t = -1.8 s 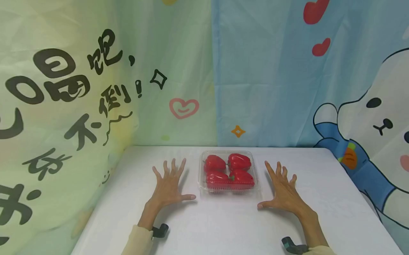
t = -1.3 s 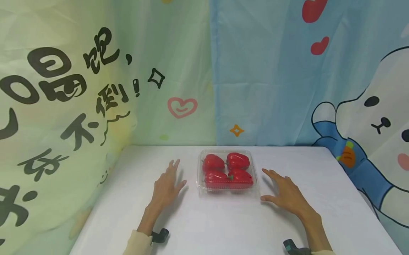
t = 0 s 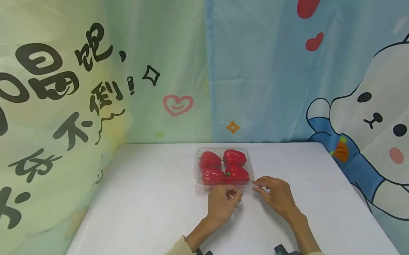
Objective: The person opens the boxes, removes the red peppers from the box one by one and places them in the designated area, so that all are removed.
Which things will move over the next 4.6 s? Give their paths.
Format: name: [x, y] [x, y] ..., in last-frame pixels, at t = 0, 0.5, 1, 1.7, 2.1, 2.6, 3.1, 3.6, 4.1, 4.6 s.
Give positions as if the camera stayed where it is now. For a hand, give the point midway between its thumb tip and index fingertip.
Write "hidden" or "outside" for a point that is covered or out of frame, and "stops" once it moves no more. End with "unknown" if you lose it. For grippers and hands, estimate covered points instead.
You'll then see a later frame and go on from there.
left hand: [245, 190] [259, 193] [258, 187] [256, 185] stops

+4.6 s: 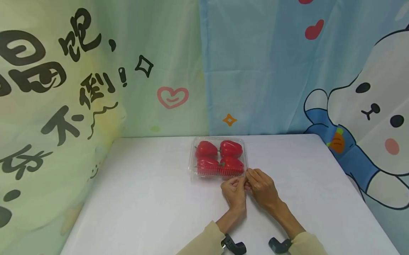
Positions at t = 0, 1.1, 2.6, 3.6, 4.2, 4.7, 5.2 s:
clear plastic clamshell box: [219, 160] [217, 157] [217, 155] [216, 160] [216, 168] [217, 175] [218, 178]
red bell pepper: [232, 166] [232, 166] [232, 166] [229, 176] [230, 186] [232, 195] [233, 197]
left hand: [251, 175] [249, 174] [190, 161] [192, 173] [191, 182] [191, 187] [193, 189]
right hand: [252, 173] [250, 130] [251, 117] [248, 114] [246, 119] [244, 127] [243, 135]

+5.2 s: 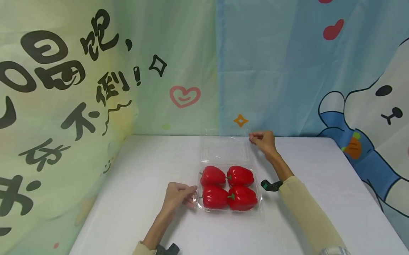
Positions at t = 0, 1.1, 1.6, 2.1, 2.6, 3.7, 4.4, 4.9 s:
left hand: [202, 188] [200, 181] [202, 168] stops
right hand: [254, 136] [254, 142] [258, 141] [260, 144] [260, 154] [249, 188] [248, 194] [247, 195]

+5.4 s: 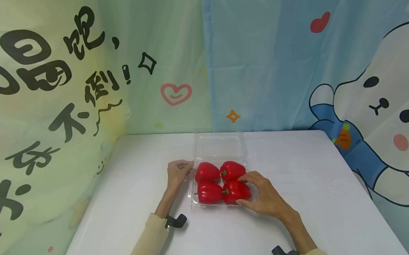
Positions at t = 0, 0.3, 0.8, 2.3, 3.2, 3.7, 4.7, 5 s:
red bell pepper: [236, 192] [237, 192] [237, 191] [240, 190] [242, 188] [242, 186] [246, 180] [246, 179]
right hand: [240, 190] [240, 190] [240, 188] [242, 185] [244, 183] [244, 182] [250, 176] [250, 176]

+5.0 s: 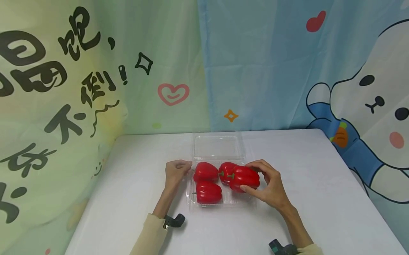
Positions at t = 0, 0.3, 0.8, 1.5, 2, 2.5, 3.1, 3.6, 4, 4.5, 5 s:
red bell pepper: [244, 178] [244, 178] [245, 175] [247, 171] [250, 169] [252, 167] [256, 165] [260, 163] [262, 161] stops
right hand: [248, 175] [248, 174] [249, 172] [251, 168] [253, 166] [256, 164] [261, 161] [266, 159] [268, 157] stops

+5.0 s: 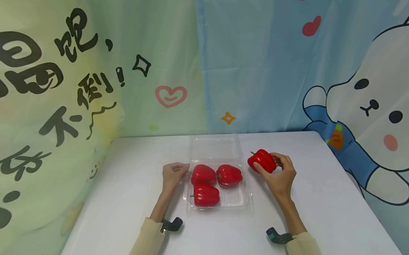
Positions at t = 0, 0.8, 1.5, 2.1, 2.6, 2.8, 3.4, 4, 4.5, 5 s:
red bell pepper: [262, 161] [263, 159] [265, 158] [264, 154] [263, 151] [263, 150] [261, 146] [259, 146] stops
right hand: [267, 157] [270, 154] [272, 152] [270, 149] [270, 147] [270, 146] [268, 142] [265, 142] stops

